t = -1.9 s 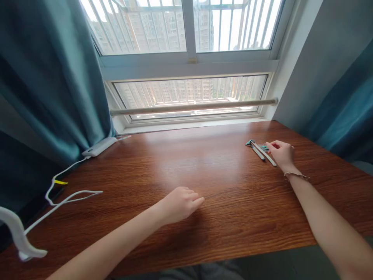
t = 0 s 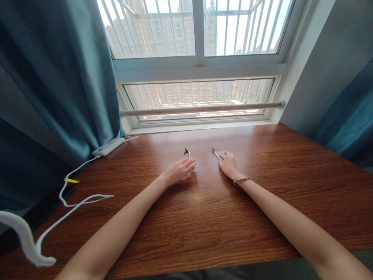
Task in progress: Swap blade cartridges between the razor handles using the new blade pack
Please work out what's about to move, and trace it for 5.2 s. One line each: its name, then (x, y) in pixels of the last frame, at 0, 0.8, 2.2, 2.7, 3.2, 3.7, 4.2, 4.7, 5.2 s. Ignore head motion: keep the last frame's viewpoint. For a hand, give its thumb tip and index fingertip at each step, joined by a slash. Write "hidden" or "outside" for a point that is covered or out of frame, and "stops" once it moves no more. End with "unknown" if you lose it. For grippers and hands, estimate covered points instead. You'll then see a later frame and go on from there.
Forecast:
black and silver razor handle: (190, 157) (197, 158) (190, 169) (193, 173) (195, 167) (190, 166) stops
white toothbrush: (219, 158) (207, 157) stops
green and black blade cartridge: (186, 151) (197, 149) (193, 151) (196, 153) (203, 153) stops
clear pack of green blades: (246, 151) (214, 151) stops
left hand: (190, 169)/(196, 166) (195, 175)/(203, 174) (188, 157)/(197, 165) (192, 160)/(199, 169) (195, 157)/(199, 172) (192, 155)/(192, 171) stops
right hand: (220, 160)/(218, 158) (196, 158)/(196, 162) unknown

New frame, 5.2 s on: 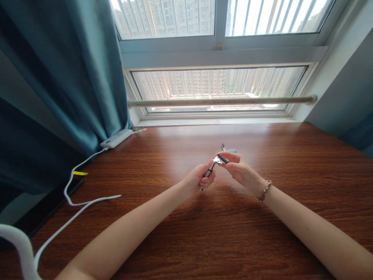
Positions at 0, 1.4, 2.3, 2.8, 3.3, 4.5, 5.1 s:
white toothbrush: (228, 161) (229, 161) (237, 167) (236, 166) (238, 165) (241, 163) (238, 166)
left hand: (212, 161)/(208, 179) (210, 158)/(209, 174) (213, 170)/(214, 169) (213, 171)/(214, 169) (215, 172)/(216, 169) (215, 170)/(215, 167) (213, 169)/(214, 166)
right hand: (224, 165)/(219, 155) (230, 163)/(230, 159) (246, 174)/(241, 171) (243, 173)/(245, 178) (245, 172)/(244, 175) (245, 172)/(245, 176) (242, 174)/(244, 179)

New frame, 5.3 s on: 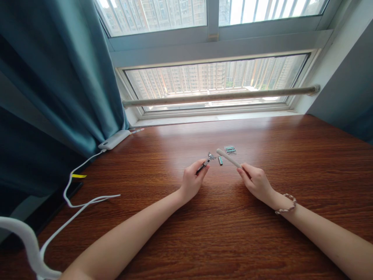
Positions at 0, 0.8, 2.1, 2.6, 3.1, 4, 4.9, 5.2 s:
black and silver razor handle: (203, 166) (207, 171) (204, 175) (203, 177) (204, 177) (205, 175) stops
white toothbrush: (234, 163) (229, 170) (232, 167) (233, 166) (234, 162) (233, 166) (234, 167) (231, 170)
left hand: (208, 168)/(209, 164) (213, 170)/(213, 172) (207, 165)/(211, 172) (207, 166)/(214, 170) (208, 168)/(214, 172) (206, 164)/(211, 168) (208, 166)/(214, 162) (209, 167)/(213, 167)
right hand: (238, 172)/(243, 179) (236, 176)/(238, 179) (238, 173)/(240, 178) (238, 174)/(239, 178) (238, 172)/(242, 178) (238, 173)/(241, 179) (239, 175)/(236, 178) (237, 178)/(235, 180)

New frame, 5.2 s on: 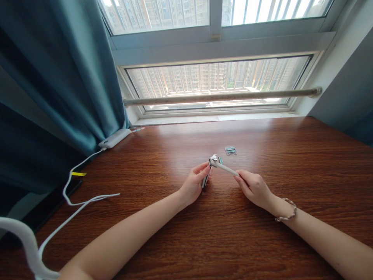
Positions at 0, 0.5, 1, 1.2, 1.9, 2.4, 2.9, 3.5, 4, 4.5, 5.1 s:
white toothbrush: (231, 171) (236, 166) (236, 165) (234, 166) (233, 170) (235, 165) (229, 170) (229, 170) (234, 166) (234, 164) (230, 170)
right hand: (238, 179)/(236, 181) (240, 175)/(240, 180) (240, 175)/(241, 181) (239, 175)/(241, 181) (238, 177)/(236, 177) (238, 175)/(238, 177) (238, 176)/(234, 171) (239, 176)/(235, 172) (240, 175)/(235, 172) (240, 174)/(237, 171) (240, 177)/(234, 173)

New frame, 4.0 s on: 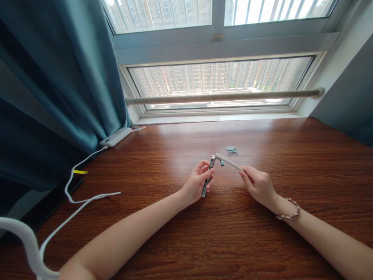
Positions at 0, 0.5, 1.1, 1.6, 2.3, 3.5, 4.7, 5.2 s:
black and silver razor handle: (208, 177) (207, 177) (209, 174) (209, 173) (202, 165) (195, 167) (195, 161) (195, 161)
white toothbrush: (235, 166) (236, 164) (231, 170) (234, 166) (240, 161) (235, 175) (197, 176) (199, 175)
green and black blade cartridge: (222, 163) (222, 163) (222, 163) (222, 163) (222, 163) (222, 163) (214, 166) (213, 168)
left hand: (214, 170)/(211, 169) (211, 167)/(216, 168) (216, 172)/(216, 166) (214, 170)/(214, 165) (206, 161)/(206, 161) (200, 157)/(199, 155) (210, 165)/(213, 168) (211, 166)/(212, 170)
right hand: (241, 175)/(237, 172) (241, 174)/(239, 170) (241, 177)/(236, 173) (242, 174)/(238, 174) (244, 168)/(240, 169) (233, 172)/(228, 178) (211, 177)/(215, 154) (211, 180)/(217, 155)

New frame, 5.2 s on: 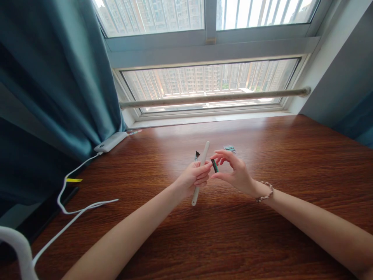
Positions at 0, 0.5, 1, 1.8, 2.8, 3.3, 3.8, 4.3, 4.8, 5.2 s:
green and black blade cartridge: (214, 166) (213, 166) (213, 165) (214, 166) (213, 165) (219, 150) (224, 145) (221, 149) stops
left hand: (212, 164)/(212, 168) (212, 164)/(213, 168) (212, 164)/(213, 168) (211, 164)/(213, 168) (213, 164)/(217, 171) (208, 160)/(210, 172) (208, 164)/(212, 176) (208, 163)/(208, 177) stops
right hand: (213, 178)/(217, 153) (214, 178)/(217, 151) (214, 177)/(218, 151) (214, 176)/(219, 150) (213, 176)/(211, 158) (224, 153)/(218, 147) (229, 149)/(221, 143) (226, 152)/(219, 146) (225, 154)/(218, 149) (227, 152)/(221, 147)

